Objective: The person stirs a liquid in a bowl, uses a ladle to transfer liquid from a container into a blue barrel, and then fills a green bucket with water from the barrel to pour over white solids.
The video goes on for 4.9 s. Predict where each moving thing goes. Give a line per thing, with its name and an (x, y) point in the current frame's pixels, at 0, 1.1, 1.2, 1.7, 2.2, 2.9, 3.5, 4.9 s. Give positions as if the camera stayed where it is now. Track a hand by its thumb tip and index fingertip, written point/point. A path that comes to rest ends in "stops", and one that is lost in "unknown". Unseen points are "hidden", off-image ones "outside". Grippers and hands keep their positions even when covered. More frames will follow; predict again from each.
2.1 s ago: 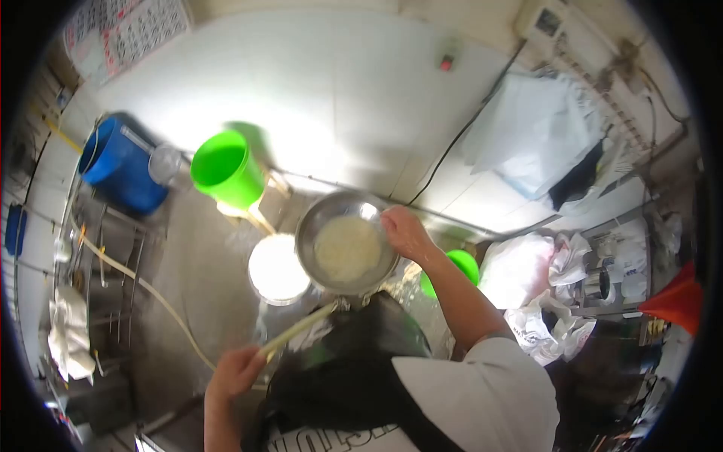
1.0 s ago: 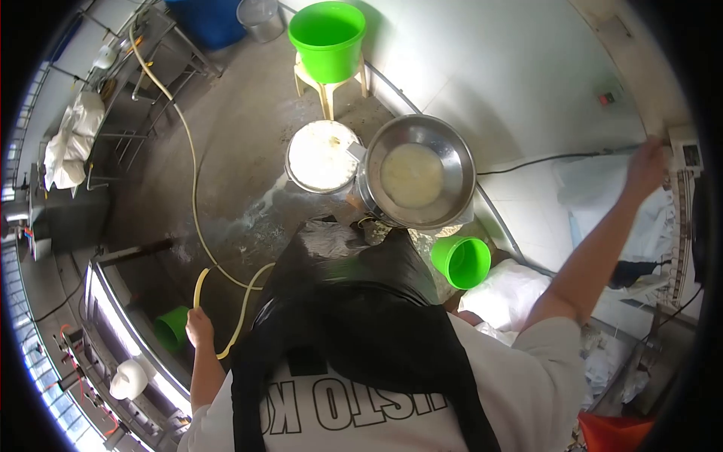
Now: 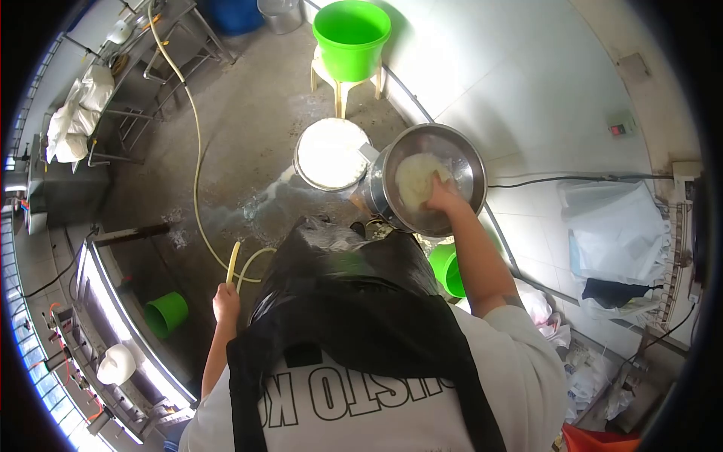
yellow water hose: (197, 186) (141, 227) (129, 243) (110, 267) (95, 254) (109, 218) (116, 104) (116, 104)
long metal ladle: hidden hidden hidden hidden hidden hidden (97, 54) (103, 17)
left hand: (230, 281)/(228, 287) (161, 284)/(166, 285) (154, 293)/(160, 290) (124, 316)/(133, 315) (115, 354)/(124, 357) (113, 312)/(109, 320) (123, 155)/(124, 153) (120, 21)/(122, 25)
right hand: (425, 203)/(435, 176) (253, 174)/(255, 163) (203, 203)/(207, 197) (138, 249)/(146, 252) (119, 219)/(122, 221) (151, 175)/(156, 168) (221, 134)/(229, 135) (131, 16)/(128, 12)

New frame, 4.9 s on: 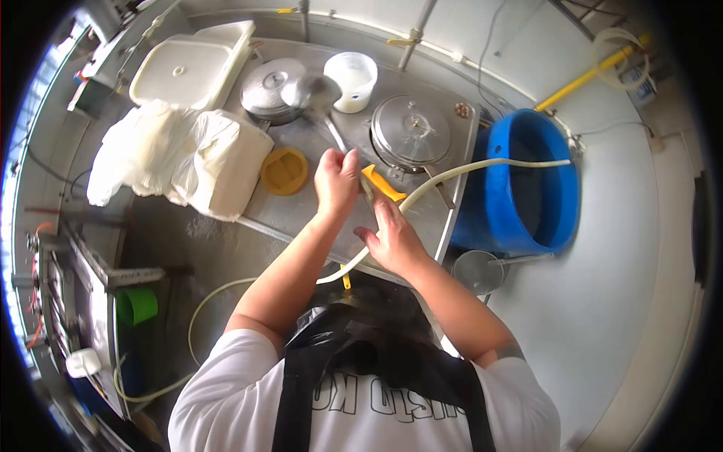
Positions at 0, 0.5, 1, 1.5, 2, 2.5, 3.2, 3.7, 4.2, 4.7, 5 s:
long metal ladle: (332, 127) (405, 75) (360, 80) (373, 78) (366, 58) (372, 62) (383, 83) (402, 69) (389, 77) (412, 73) (404, 101)
left hand: (355, 148)/(348, 159) (329, 278)/(325, 279) (324, 334)/(324, 334) (337, 350)/(338, 349) (366, 365)/(361, 362) (370, 363)/(365, 361) (361, 345)/(359, 345) (366, 332)/(361, 333) (374, 336)/(370, 338) unknown
right hand: (366, 223)/(381, 185) (435, 101)/(429, 88) (367, 45)/(368, 45) (387, 46)/(391, 43) (380, 25)/(377, 20) (388, 32)/(388, 31) (386, 61)/(403, 64) (438, 66)/(436, 60) (395, 58)/(404, 61) (450, 93)/(443, 80) (427, 140)/(417, 117)

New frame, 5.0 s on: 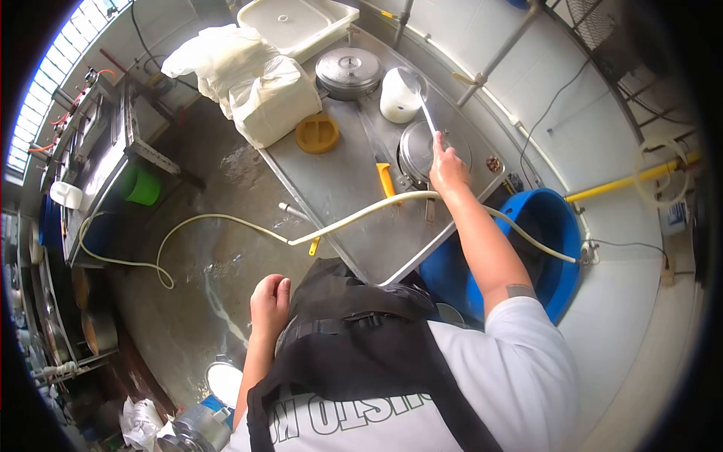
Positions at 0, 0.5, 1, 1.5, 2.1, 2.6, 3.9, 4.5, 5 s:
long metal ladle: (424, 104) (417, 112) (544, 243) (525, 302) (560, 258) (474, 116) (420, 81) stops
left hand: (287, 279)/(282, 279) (262, 282)/(258, 281) (283, 269)/(280, 268) (319, 253)/(315, 250) (314, 258)/(310, 256) (285, 275)/(280, 274) (268, 311)/(267, 312) (268, 314)/(265, 315) (263, 318)/(261, 319)
right hand: (438, 155)/(439, 133) (429, 159)/(434, 137) (516, 289)/(525, 273) (519, 318)/(519, 318) (561, 305)/(560, 294) (492, 144)/(488, 138) (440, 55)/(447, 51) (445, 55)/(451, 54) (438, 58)/(443, 59)

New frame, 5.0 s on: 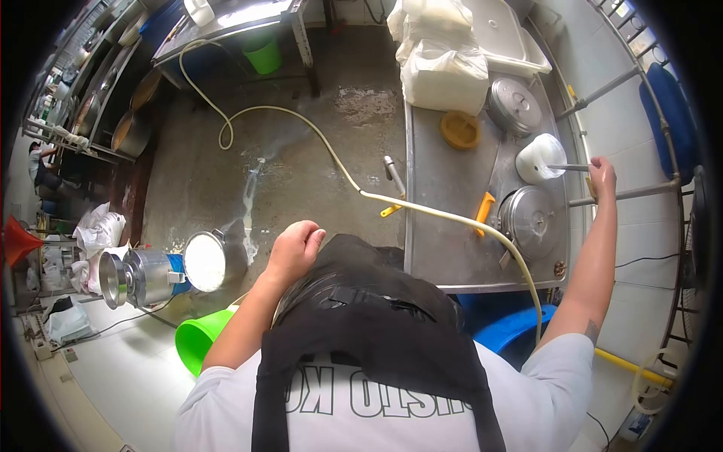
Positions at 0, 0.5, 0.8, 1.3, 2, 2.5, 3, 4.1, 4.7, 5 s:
long metal ladle: (565, 167) (568, 167) (568, 165) (566, 169) (568, 174) (571, 184) (577, 183) (544, 163) (205, 210) (151, 250)
left hand: (322, 230)/(316, 229) (328, 232)/(324, 232) (330, 232)/(325, 231) (331, 231)/(326, 229) (344, 230)/(339, 229) (354, 227)/(349, 226) (357, 237)/(352, 236) (291, 260)/(288, 260) (214, 304)/(217, 305) (205, 321)/(208, 323)
right hand: (590, 157)/(592, 161) (593, 160)/(599, 161) (591, 162)/(595, 167) (590, 160)/(592, 162) (583, 170)/(586, 181) (580, 216)/(582, 217) (579, 218)/(584, 211) (577, 215)/(574, 209) (230, 198)/(235, 193) (162, 245)/(162, 238)

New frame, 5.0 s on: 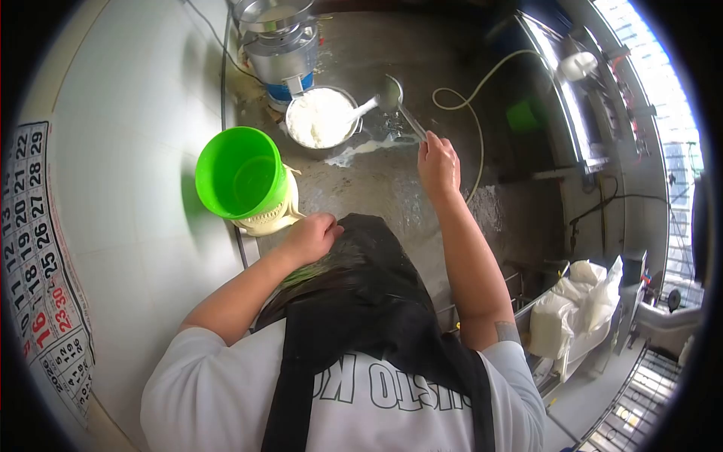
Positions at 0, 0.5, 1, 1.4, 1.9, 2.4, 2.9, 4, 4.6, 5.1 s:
long metal ladle: (407, 114) (370, 131) (335, 98) (308, 86) (343, 118) (322, 118) (330, 75) (341, 98) (342, 111) (347, 83)
left hand: (340, 227)/(333, 226) (249, 158)/(236, 144) (89, 186)/(65, 171) (89, 199)/(65, 182) (92, 198)/(64, 189) (88, 204)/(61, 191) (92, 197)/(68, 182) (93, 195)/(66, 185) (108, 173)/(80, 155) (117, 175)/(93, 161)
right hand: (425, 141)/(430, 136) (408, 151)/(403, 155) (357, 123)/(357, 117) (327, 96)/(325, 95) (352, 135)/(355, 139) (330, 133)/(336, 134) (360, 102)/(362, 94) (362, 108)/(362, 111) (355, 125)/(358, 124) (370, 105)/(370, 107)

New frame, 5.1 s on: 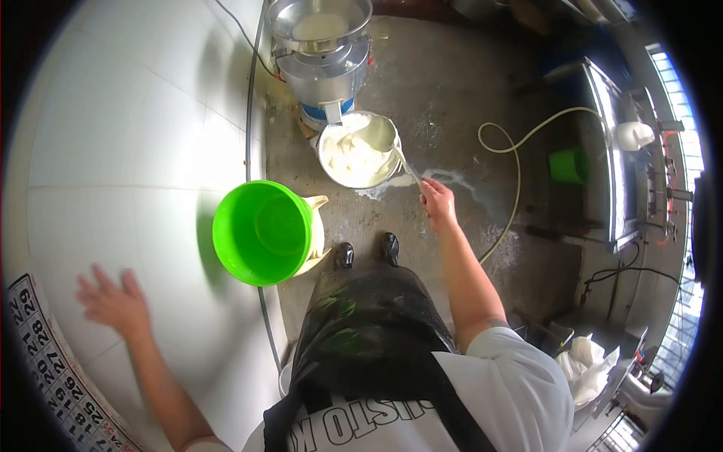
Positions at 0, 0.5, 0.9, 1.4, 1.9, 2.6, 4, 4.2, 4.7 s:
long metal ladle: (402, 160) (400, 126) (427, 264) (365, 381) (307, 400) (315, 409) (315, 409) (315, 409) hidden
large green plastic bucket: (263, 232) (265, 231) (320, 215) (405, 257) (436, 331) (437, 395) outside outside outside
left hand: (123, 266)/(93, 260) (244, 257)/(248, 258) (287, 241)/(291, 238) (370, 274)/(370, 268) (419, 349)/(415, 343) (454, 392)/(454, 386) (399, 445)/(398, 437) (386, 447)/(386, 440) (375, 434)/(374, 425)
right hand: (422, 181)/(420, 178) (431, 189)/(437, 179) (443, 301)/(434, 309) (358, 398)/(351, 396) (300, 416)/(295, 415) (390, 442)/(390, 438) outside outside outside

